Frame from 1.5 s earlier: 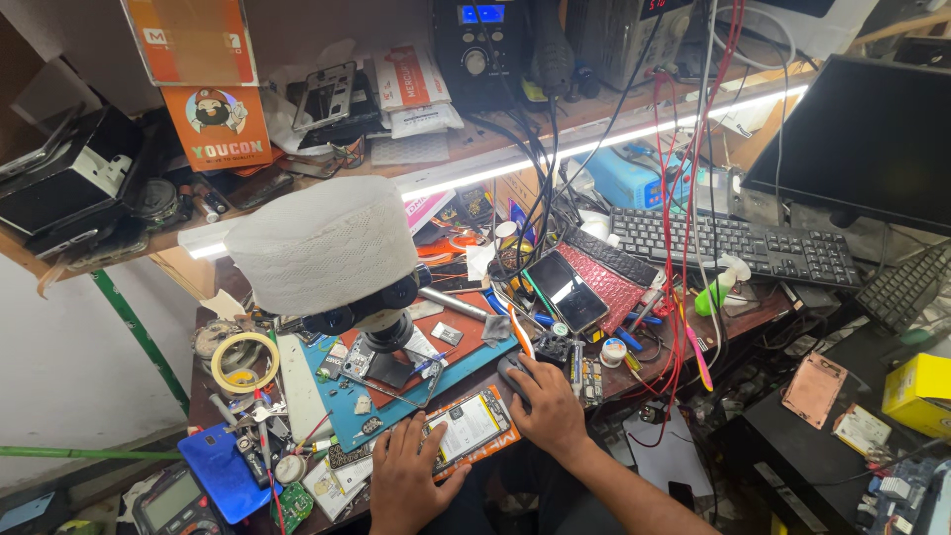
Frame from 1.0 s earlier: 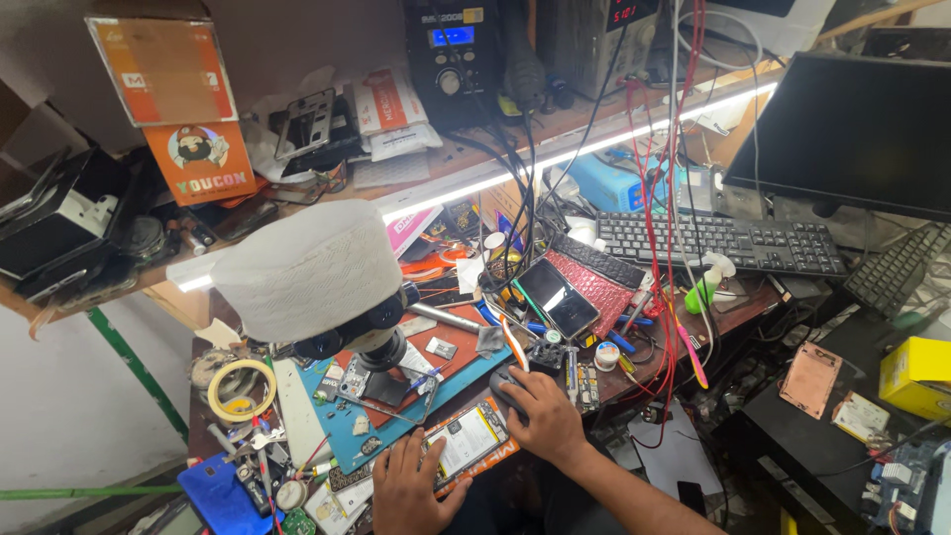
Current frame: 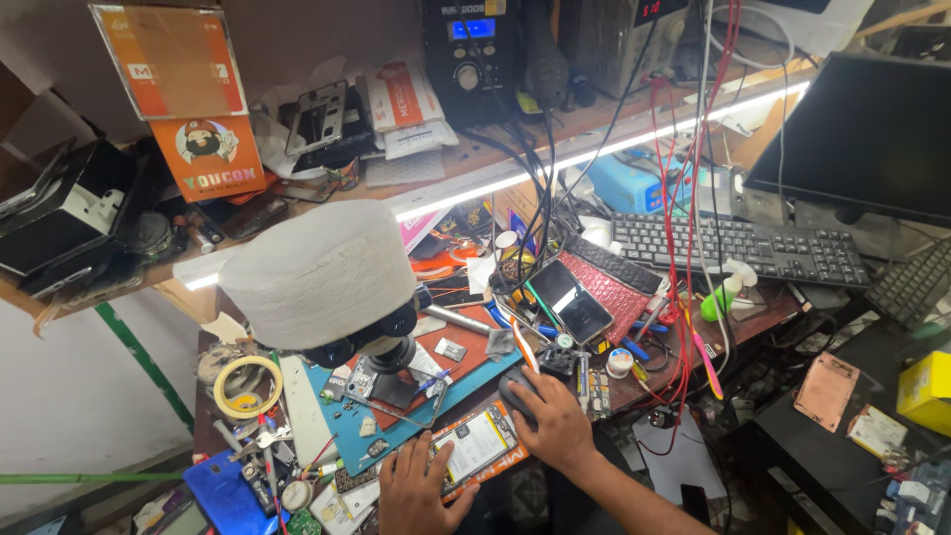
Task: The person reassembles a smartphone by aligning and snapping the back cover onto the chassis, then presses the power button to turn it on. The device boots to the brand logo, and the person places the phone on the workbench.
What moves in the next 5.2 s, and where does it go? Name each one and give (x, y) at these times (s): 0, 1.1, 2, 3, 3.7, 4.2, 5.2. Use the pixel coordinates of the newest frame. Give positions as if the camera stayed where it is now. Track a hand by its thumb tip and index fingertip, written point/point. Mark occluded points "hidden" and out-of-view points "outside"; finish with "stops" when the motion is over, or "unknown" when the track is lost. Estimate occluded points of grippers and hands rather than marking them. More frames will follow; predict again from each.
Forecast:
orange and white toothbrush: (525, 348) (525, 348) (525, 348) (525, 348) (518, 336) (539, 327) (536, 332)
right hand: (515, 413)/(511, 384) (517, 411)/(512, 384) (515, 412)/(515, 380) (515, 392)/(518, 363) (514, 367)/(510, 341) (551, 341)/(550, 328) (545, 358)/(537, 349)

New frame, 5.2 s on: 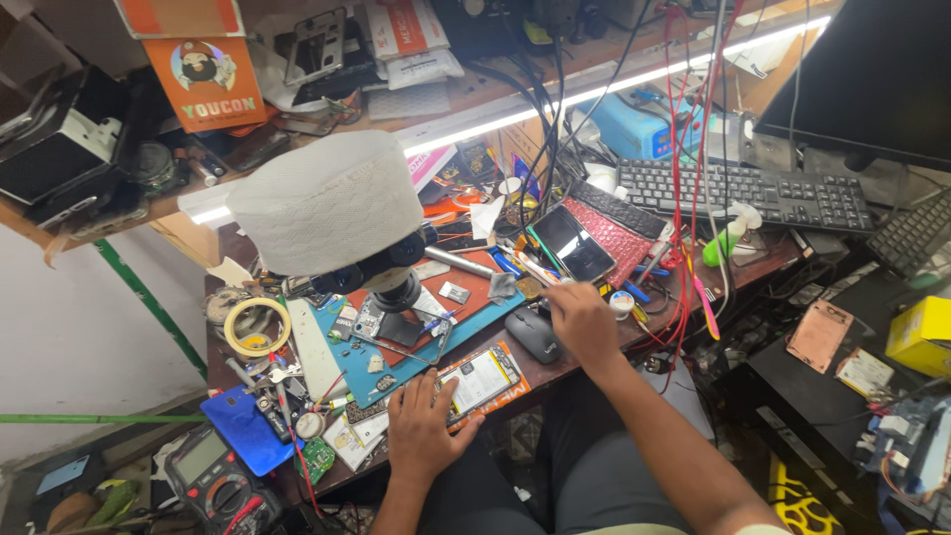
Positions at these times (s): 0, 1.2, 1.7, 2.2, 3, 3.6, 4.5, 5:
right hand: (547, 295)/(540, 287) (515, 363)/(525, 320) (519, 346)/(512, 313) (521, 344)/(516, 313) stops

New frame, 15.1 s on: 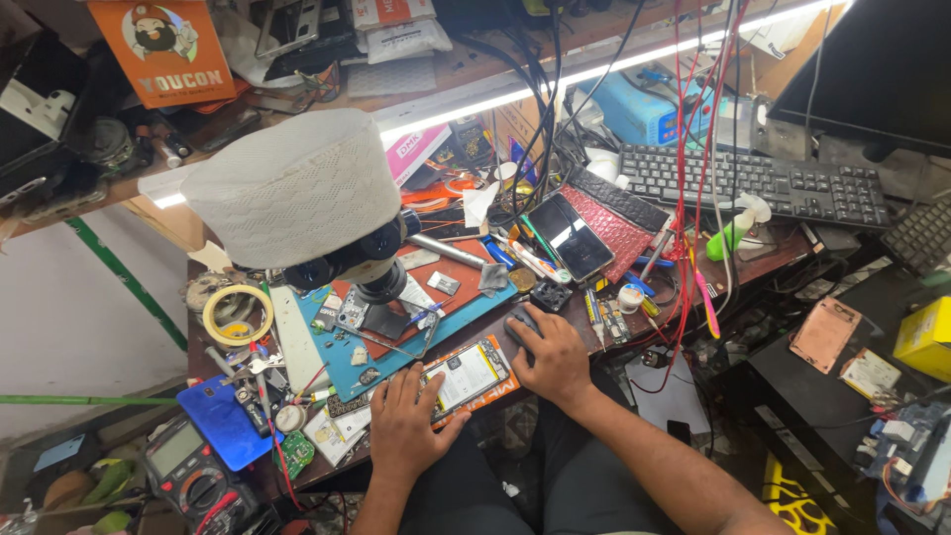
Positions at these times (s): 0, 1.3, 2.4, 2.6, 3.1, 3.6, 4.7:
right hand: (519, 347)/(509, 315) (520, 349)/(511, 317) (521, 348)/(511, 317) (521, 350)/(512, 318) (523, 349)/(512, 318) (524, 351)/(514, 321) (548, 357)/(529, 324)

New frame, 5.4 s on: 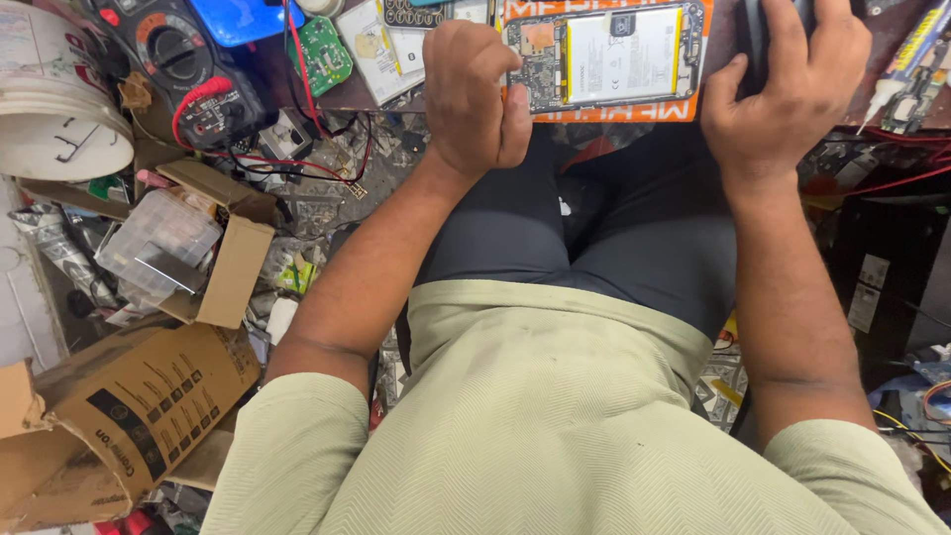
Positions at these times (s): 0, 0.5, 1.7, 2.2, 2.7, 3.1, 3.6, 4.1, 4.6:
dark gray computer mouse: (773, 37) (775, 37) (777, 35) (781, 30) (780, 28) (778, 24) (763, 23) (756, 13) (759, 12)
left hand: (523, 92)/(513, 55) (518, 88)/(511, 46) (519, 81)/(521, 36) (522, 83)/(523, 45) (530, 65)/(528, 16) (547, 52)/(540, 0) (552, 69)/(543, 7) (560, 84)/(535, 22) (572, 106)/(539, 17)
right hand: (747, 79)/(770, 3) (749, 78)/(774, 1) (750, 77)/outside (749, 77)/outside (746, 77)/outside (745, 80)/outside (743, 37)/outside (718, 52)/outside (722, 51)/outside

